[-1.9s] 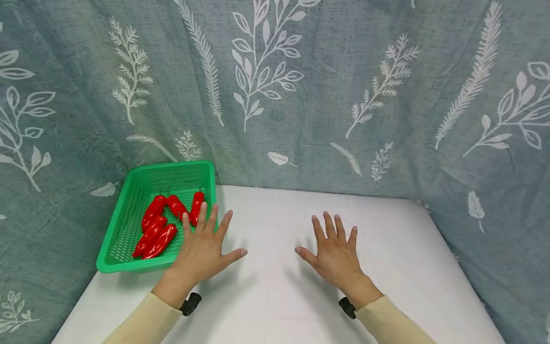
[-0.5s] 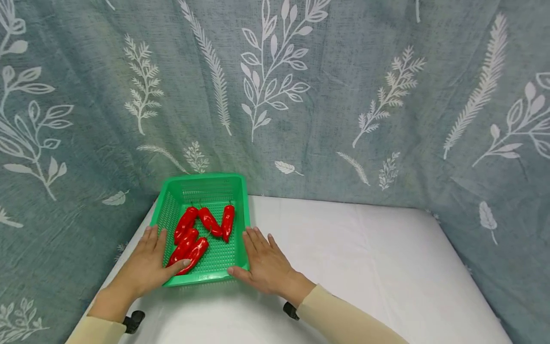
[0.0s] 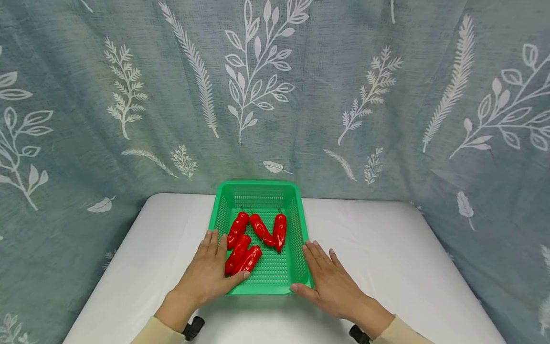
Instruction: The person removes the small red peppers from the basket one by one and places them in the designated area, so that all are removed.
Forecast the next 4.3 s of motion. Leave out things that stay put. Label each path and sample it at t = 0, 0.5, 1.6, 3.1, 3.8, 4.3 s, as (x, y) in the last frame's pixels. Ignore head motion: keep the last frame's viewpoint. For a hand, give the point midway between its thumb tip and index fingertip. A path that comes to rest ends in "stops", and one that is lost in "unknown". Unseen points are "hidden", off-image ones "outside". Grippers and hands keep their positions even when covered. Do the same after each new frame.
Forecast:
small red pepper: (261, 230) (271, 231) (269, 232) (269, 232) (262, 236) (268, 219)

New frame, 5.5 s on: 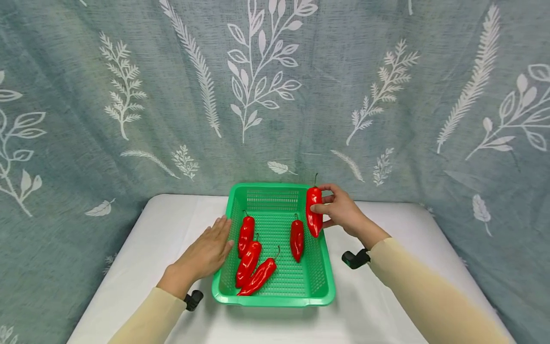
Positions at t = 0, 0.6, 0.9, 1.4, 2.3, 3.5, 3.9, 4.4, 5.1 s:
small red pepper: (315, 211) (341, 219) (338, 228) (331, 231) stops
right hand: (319, 197) (344, 206) (341, 215) (335, 219) (332, 220) (338, 211) (333, 194) (289, 191) (259, 233)

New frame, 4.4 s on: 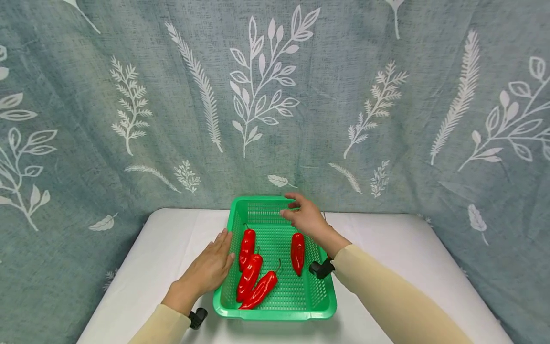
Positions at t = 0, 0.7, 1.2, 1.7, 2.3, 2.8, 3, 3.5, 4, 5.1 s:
small red pepper: (249, 277) (249, 277) (246, 275) (239, 279) (249, 253) (258, 242) (259, 241) (266, 235) (276, 232) (299, 232)
right hand: (289, 202) (260, 244) (256, 252) (247, 263) (254, 240) (262, 229) (264, 226) (272, 221) (280, 215) (303, 215)

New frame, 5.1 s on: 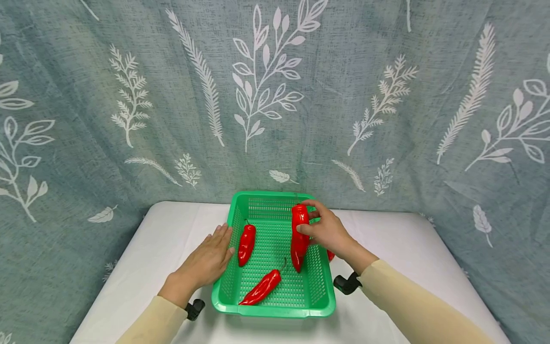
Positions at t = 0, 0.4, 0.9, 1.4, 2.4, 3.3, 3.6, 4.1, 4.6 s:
small red pepper: (300, 229) (311, 225) (335, 217) (352, 223) (349, 238) (345, 239) stops
right hand: (305, 213) (314, 210) (337, 202) (353, 209) (349, 225) (349, 227) (350, 228) (351, 230) (352, 222)

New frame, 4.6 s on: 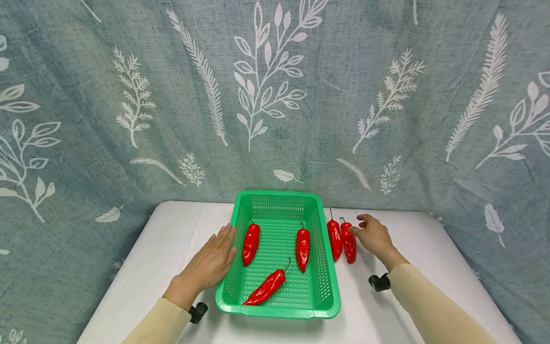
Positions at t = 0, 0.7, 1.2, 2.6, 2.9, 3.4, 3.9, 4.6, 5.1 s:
small red pepper: (251, 244) (251, 244) (251, 244) (249, 244) (253, 240) (264, 235) (276, 232) (301, 232) (322, 230)
right hand: (357, 221) (298, 200) (271, 212) (256, 230) (260, 225) (269, 220) (282, 215) (305, 215) (326, 214)

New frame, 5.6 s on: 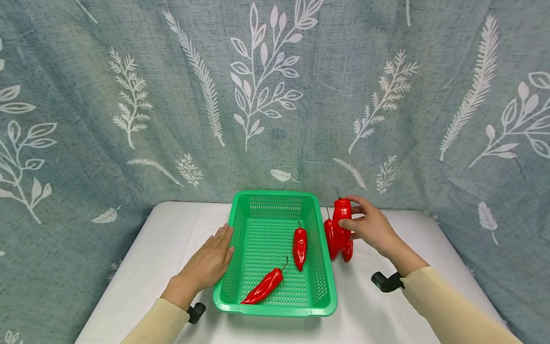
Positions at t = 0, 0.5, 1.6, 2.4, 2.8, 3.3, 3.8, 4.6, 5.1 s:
small red pepper: (342, 223) (360, 227) (362, 238) (360, 240) (359, 241) (359, 241) (361, 242) (358, 237) (358, 237)
right hand: (346, 207) (363, 211) (364, 224) (364, 227) (363, 228) (365, 229) (368, 229) (359, 220) (311, 213)

